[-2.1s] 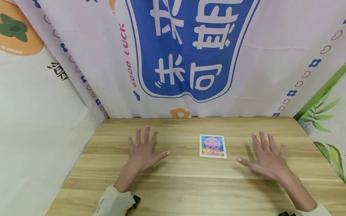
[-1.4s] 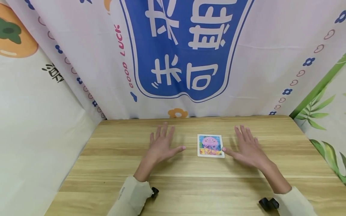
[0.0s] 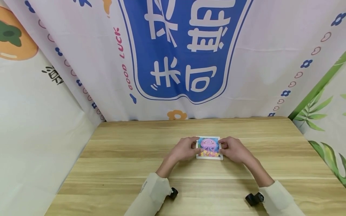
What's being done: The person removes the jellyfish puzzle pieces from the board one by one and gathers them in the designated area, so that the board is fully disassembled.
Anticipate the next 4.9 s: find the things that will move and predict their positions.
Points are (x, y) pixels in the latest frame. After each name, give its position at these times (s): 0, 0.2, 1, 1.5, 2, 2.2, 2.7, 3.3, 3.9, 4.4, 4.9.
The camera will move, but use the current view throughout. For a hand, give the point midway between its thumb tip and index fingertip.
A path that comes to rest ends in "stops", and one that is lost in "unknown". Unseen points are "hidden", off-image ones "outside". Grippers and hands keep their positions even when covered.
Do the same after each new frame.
white jellyfish puzzle board: (209, 148) (208, 148) (197, 154) (194, 157) stops
left hand: (196, 144) (195, 145) (184, 152) (181, 154) (181, 154) (181, 154) (180, 153) (180, 160) stops
right hand: (214, 147) (212, 148) (202, 153) (200, 156) (201, 155) (201, 156) (201, 151) (192, 146) (186, 147) stops

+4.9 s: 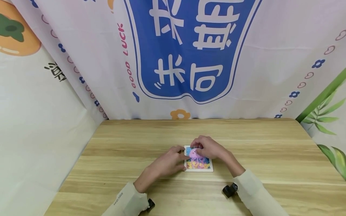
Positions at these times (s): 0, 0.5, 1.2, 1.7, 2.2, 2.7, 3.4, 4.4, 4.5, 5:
blue corner puzzle piece with pink patch: (190, 151) (190, 151) (190, 151) (190, 151) (190, 151) (190, 151) (190, 151) (204, 150) (206, 150) (216, 149)
right hand: (189, 149) (188, 151) (187, 151) (188, 152) (187, 152) (186, 151) (185, 148) (198, 147) (200, 147) (211, 145)

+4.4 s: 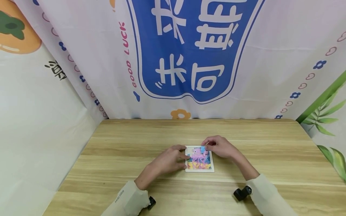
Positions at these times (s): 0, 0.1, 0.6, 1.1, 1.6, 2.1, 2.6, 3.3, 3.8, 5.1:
blue corner puzzle piece with pink patch: (204, 151) (207, 150) (217, 149) (221, 147) (220, 145) stops
right hand: (199, 147) (201, 147) (211, 145) (215, 144) (215, 142) (214, 142) (214, 143) (199, 146) (194, 149) (193, 152)

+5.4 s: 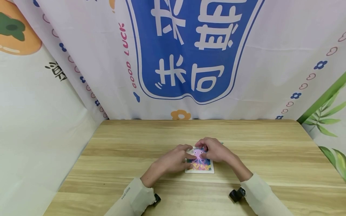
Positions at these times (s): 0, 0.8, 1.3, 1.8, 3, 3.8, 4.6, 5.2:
pink jellyfish face puzzle piece: (198, 152) (198, 152) (198, 152) (197, 152) (216, 148) (231, 149) (231, 146) (231, 145)
right hand: (193, 151) (194, 152) (194, 152) (194, 150) (211, 145) (226, 145) stops

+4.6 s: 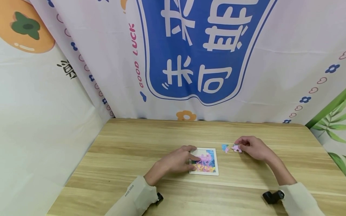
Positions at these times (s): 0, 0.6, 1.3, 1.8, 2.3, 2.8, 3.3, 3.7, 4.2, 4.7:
right hand: (232, 146) (231, 146) (231, 147) (229, 146) (218, 149) (209, 152) (206, 154) stops

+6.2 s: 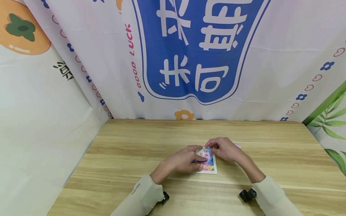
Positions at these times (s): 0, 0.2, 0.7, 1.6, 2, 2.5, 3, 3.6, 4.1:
blue corner puzzle piece with pink tabs: (208, 151) (208, 151) (210, 151) (228, 151) (236, 151) (244, 152) (248, 152) (249, 149) (247, 148)
right hand: (203, 149) (203, 149) (204, 147) (222, 146) (229, 146) (237, 147) (242, 148) (242, 146) (241, 145)

